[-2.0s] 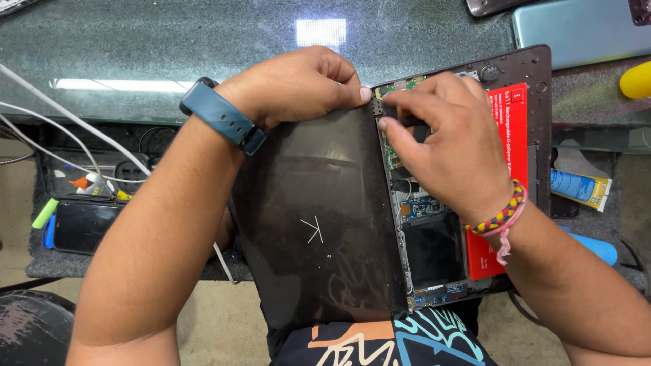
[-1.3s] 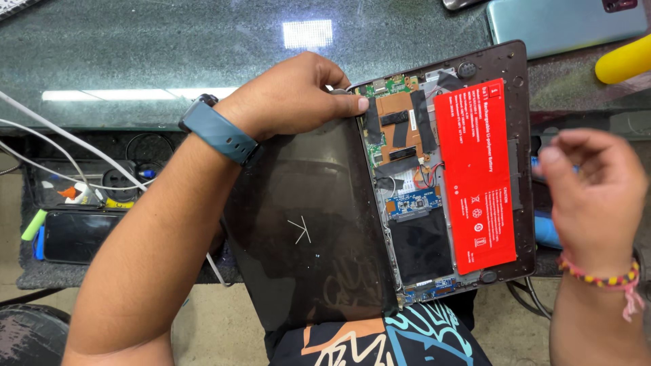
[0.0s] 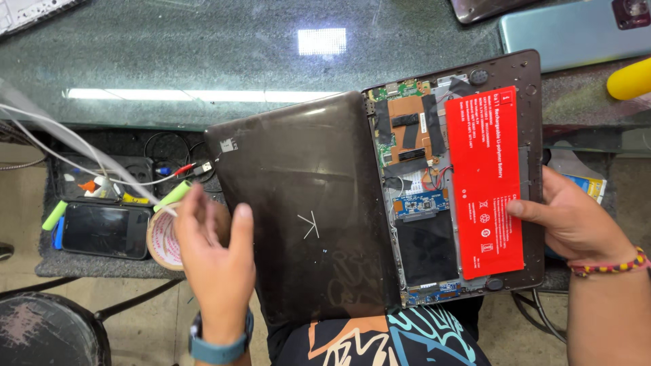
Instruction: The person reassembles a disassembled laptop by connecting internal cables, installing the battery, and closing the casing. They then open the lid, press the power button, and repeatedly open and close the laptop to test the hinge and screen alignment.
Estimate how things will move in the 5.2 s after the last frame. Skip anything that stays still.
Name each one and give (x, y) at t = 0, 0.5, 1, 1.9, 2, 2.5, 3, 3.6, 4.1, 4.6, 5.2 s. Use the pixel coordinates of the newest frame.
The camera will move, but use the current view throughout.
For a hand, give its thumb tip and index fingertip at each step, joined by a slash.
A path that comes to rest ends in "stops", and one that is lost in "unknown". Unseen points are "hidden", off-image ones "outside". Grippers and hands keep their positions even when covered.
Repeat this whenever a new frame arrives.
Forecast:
brown laptop: (380, 195) (383, 198) (388, 202) (443, 114) (456, 104) (362, 142) (328, 206) (305, 156) (316, 115) stops
left hand: (243, 207)/(198, 180) (268, 209)/(221, 171) (244, 196)/(243, 171) (100, 104)/(91, 82) (78, 74)/(71, 57) outside outside/(56, 21) (127, 72)/(115, 39) (162, 78)/(168, 61) (124, 84)/(158, 20) (126, 86)/(164, 11)
right hand: (510, 203)/(496, 170) (500, 202)/(487, 178) (514, 211)/(500, 178) (600, 218)/(635, 145) (606, 204)/(641, 132) (638, 166)/(628, 113) (592, 232)/(565, 199) (483, 202)/(465, 186) (447, 178)/(425, 164) (439, 174)/(416, 157) (438, 177)/(414, 166)

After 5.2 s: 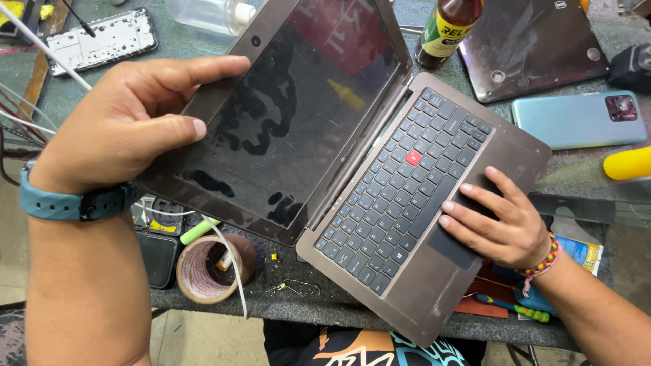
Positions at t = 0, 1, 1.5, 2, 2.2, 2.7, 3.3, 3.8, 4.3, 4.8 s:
brown laptop: (361, 163) (366, 154) (354, 138) (353, 138) (352, 138) (357, 120) (353, 116) (368, 111) stops
left hand: (198, 133)/(241, 70) (251, 115)/(298, 59) (242, 41)/(199, 62) (284, 58)/(242, 48) (298, 47)/(269, 38) unknown
right hand: (464, 225)/(442, 214) (453, 245)/(424, 214) (425, 247)/(398, 205) (408, 271)/(389, 220) (395, 270)/(382, 222) (389, 250)/(378, 200) (384, 243)/(376, 195) (385, 241)/(378, 187) (431, 174)/(455, 115) (437, 148)/(462, 98)

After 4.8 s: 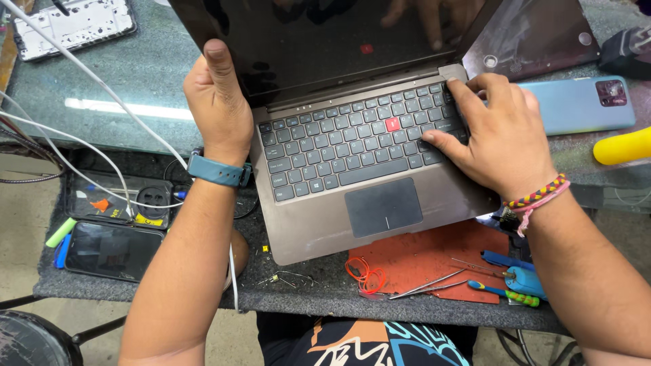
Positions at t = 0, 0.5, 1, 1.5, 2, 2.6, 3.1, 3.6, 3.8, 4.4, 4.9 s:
right hand: (427, 138)/(452, 86) (411, 151)/(437, 94) (395, 172)/(410, 113) (418, 140)/(447, 89) (423, 136)/(447, 89) (430, 132)/(447, 91) stops

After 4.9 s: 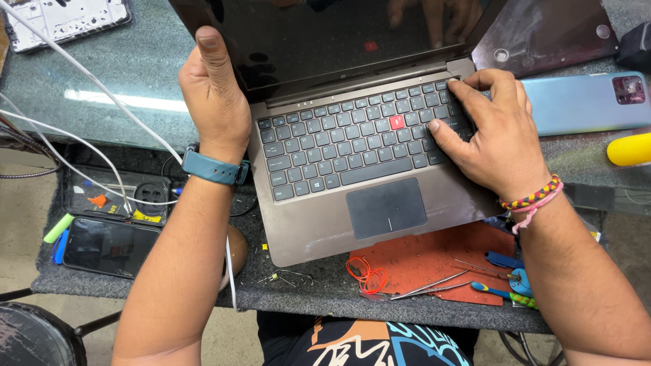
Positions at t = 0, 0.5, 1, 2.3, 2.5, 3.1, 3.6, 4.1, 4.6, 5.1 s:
left hand: (205, 27)/(226, 75) (204, 30)/(224, 76) (208, 31)/(227, 76) (209, 30)/(232, 74) (211, 33)/(229, 78) (208, 35)/(251, 59) (211, 38)/(257, 51) (208, 40)/(259, 45) (209, 40)/(260, 48) (211, 48)/(261, 64)
right hand: (434, 127)/(454, 87) (434, 128)/(454, 87) (433, 129)/(460, 83) (462, 80)/(457, 74) (462, 79)/(457, 74) (459, 81)/(454, 74) (472, 74)/(477, 55) (464, 67)/(475, 61) (464, 66)/(481, 30) (462, 65)/(462, 47)

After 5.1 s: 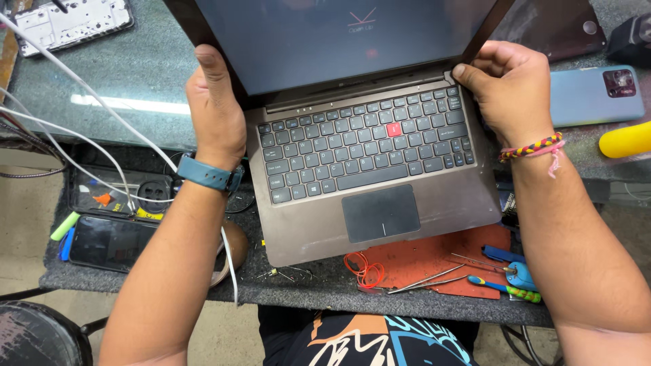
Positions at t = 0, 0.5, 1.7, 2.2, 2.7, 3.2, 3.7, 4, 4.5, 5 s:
brown laptop: (357, 100) (359, 101) (360, 106) (376, 125) (391, 146) (395, 156) (398, 153) (400, 155) (401, 157) (394, 159)
left hand: (204, 53)/(254, 67) (208, 55)/(257, 65) (196, 63)/(254, 64) (214, 77)/(260, 93) (230, 110)/(271, 117) (241, 119)/(274, 128) (237, 108)/(272, 127) (234, 113)/(277, 118) (244, 114)/(279, 119) (239, 114)/(291, 118)
right hand: (450, 63)/(449, 46) (454, 62)/(452, 47) (466, 67)/(468, 54) (494, 107)/(494, 92) (512, 144)/(514, 131) (512, 161)/(515, 151) (519, 159)/(525, 154) (514, 171)/(519, 157) stops

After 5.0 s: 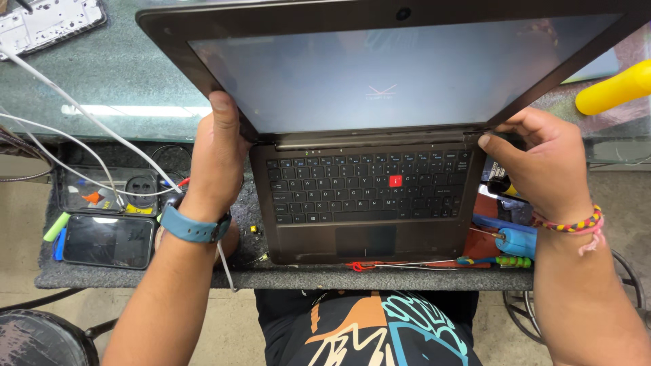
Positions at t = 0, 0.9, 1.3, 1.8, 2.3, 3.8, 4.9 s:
brown laptop: (368, 137) (370, 139) (371, 141) (373, 146) (382, 137) (386, 134) (379, 141)
left hand: (213, 103)/(269, 107) (269, 151)/(269, 131) (269, 152)/(269, 137) (269, 150)/(268, 141) (271, 144)/(269, 133) (271, 139)/(277, 124) (272, 146)/(274, 132)
right hand: (483, 142)/(485, 123) (483, 145)/(484, 129) (484, 148)/(486, 136) (486, 146)/(490, 139) (497, 139)/(501, 127) (506, 139)/(512, 119) (496, 142)/(501, 121)

